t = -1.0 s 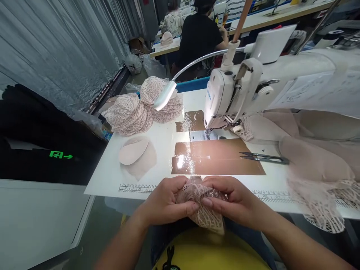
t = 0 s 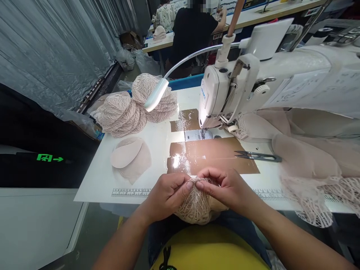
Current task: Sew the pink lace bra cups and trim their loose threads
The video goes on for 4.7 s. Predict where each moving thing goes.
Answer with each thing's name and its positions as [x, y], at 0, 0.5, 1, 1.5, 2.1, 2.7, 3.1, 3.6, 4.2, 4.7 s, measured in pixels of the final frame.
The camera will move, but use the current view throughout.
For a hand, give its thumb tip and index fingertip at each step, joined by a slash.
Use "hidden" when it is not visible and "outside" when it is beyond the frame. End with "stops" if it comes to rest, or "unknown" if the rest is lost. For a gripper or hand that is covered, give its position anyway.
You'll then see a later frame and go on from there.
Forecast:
pink lace bra cup: [196, 201] [201, 199] [204, 195] [172, 126] [188, 138] [188, 138] [186, 137] [181, 135] [192, 166] [191, 164]
left hand: [192, 187]/[194, 193] [196, 201]/[199, 185] [203, 169]/[195, 178] [183, 136]/[181, 145] [207, 145]/[209, 147] [201, 142]/[206, 139] [198, 140]/[201, 135] [186, 144]/[193, 136] [197, 146]/[195, 144] [182, 128]/[176, 127]
right hand: [197, 184]/[197, 183] [201, 184]/[204, 187] [206, 170]/[209, 175] [229, 147]/[224, 153] [215, 150]/[206, 149] [217, 147]/[205, 142] [217, 148]/[204, 142] [217, 146]/[204, 142] [208, 157]/[204, 158] [208, 156]/[206, 160]

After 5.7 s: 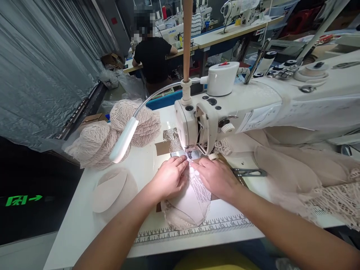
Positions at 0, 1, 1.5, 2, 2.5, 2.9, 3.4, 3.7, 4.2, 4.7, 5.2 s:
pink lace bra cup: [188, 195] [182, 182] [179, 185] [181, 183] [176, 178] [175, 178] [176, 179] [176, 179] [174, 175] [168, 163] [165, 158]
left hand: [185, 176]/[191, 162] [183, 178]/[183, 183] [179, 176]/[177, 182] [184, 185]/[187, 183] [191, 191]/[200, 183] [192, 191]/[200, 184] [183, 184]/[196, 173] [183, 183]/[193, 170] [179, 176]/[191, 165] [179, 167]/[189, 157] [182, 170]/[192, 164]
right hand: [201, 169]/[191, 165] [202, 169]/[194, 169] [203, 180]/[195, 181] [211, 190]/[202, 190] [213, 194]/[200, 191] [213, 191]/[201, 189] [211, 184]/[202, 186] [211, 185]/[203, 185] [208, 182]/[202, 186] [204, 174]/[197, 175] [201, 169]/[192, 167]

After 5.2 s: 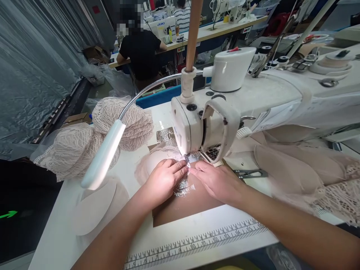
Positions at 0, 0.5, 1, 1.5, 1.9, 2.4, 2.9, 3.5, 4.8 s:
pink lace bra cup: [160, 164] [158, 161] [157, 162] [165, 171] [174, 190] [175, 190] [173, 180] [170, 172] [168, 167]
left hand: [180, 176]/[190, 168] [179, 168]/[186, 160] [179, 168]/[186, 159] [176, 171]/[175, 165] [183, 179]/[186, 173] [187, 181]/[190, 168] [182, 177]/[190, 166] [181, 175]/[190, 166] [185, 183]/[190, 174]

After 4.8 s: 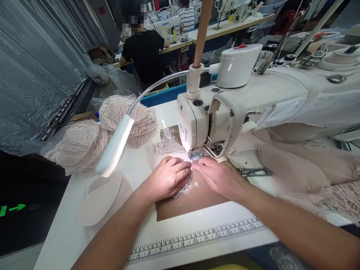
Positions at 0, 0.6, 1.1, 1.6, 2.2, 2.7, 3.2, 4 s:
left hand: [188, 179]/[194, 171] [189, 177]/[194, 167] [189, 180]/[193, 167] [190, 176]/[191, 161] [190, 178]/[186, 180] [189, 176]/[186, 175] [183, 173]/[181, 179] [187, 173]/[184, 177]
right hand: [203, 170]/[192, 167] [204, 170]/[193, 167] [203, 173]/[192, 172] [202, 167]/[194, 165] [199, 170]/[194, 168] [202, 175]/[197, 177] [202, 170]/[195, 171] [202, 169]/[196, 171]

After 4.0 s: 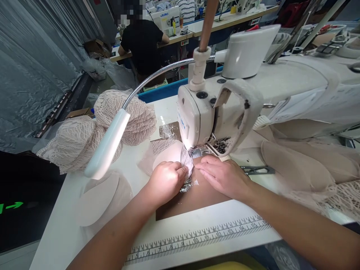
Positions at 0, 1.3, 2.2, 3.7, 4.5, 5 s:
pink lace bra cup: [170, 159] [170, 158] [167, 155] [159, 147] [150, 150] [145, 150]
pink lace bra cup: [103, 200] [103, 200] [103, 200] [103, 200] [103, 200] [128, 238]
left hand: [187, 171]/[184, 175] [190, 176]/[191, 173] [191, 169]/[190, 164] [181, 160]/[180, 150] [157, 167]/[149, 146] [114, 236]/[116, 228]
right hand: [203, 168]/[197, 170] [201, 170]/[193, 171] [203, 165]/[192, 162] [201, 168]/[193, 169] [201, 169]/[193, 171] [203, 171]/[194, 173]

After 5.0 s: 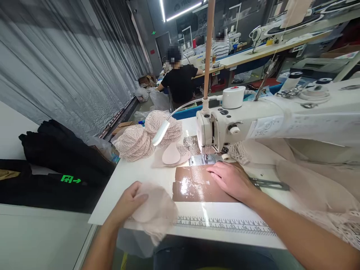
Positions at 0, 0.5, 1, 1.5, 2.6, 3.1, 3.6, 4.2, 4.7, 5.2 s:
pink lace bra cup: [151, 210] [198, 189] [202, 194] [205, 196] [198, 188] [197, 190] [196, 191] [196, 191] [194, 188] [194, 187]
left hand: [148, 193]/[148, 193] [194, 170]/[199, 159] [191, 160]/[193, 163] [205, 177]/[207, 168] [205, 174]/[206, 171] [205, 168]/[204, 171] [204, 166]/[204, 171] [202, 168]/[203, 170] [201, 166]/[200, 170] [202, 168]/[206, 167]
right hand: [214, 172]/[208, 173] [212, 183]/[218, 192] [213, 176]/[217, 185] [212, 176]/[208, 169] [217, 168]/[211, 169] [214, 167]/[217, 177] [213, 166]/[213, 169] [217, 168]/[215, 175] [215, 170]/[210, 172] [217, 168]/[208, 165]

